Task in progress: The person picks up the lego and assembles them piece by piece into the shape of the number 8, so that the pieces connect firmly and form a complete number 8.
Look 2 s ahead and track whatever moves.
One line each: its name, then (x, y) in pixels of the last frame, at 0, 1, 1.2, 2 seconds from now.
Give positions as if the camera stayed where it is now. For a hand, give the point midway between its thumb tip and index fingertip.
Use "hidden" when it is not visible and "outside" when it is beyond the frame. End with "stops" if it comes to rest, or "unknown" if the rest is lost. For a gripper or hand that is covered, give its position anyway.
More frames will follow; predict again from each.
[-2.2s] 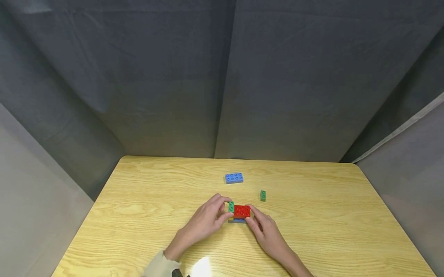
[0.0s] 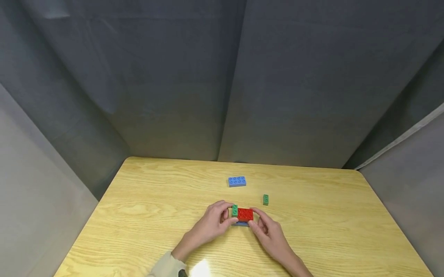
right hand: (255, 213) (271, 205) stops

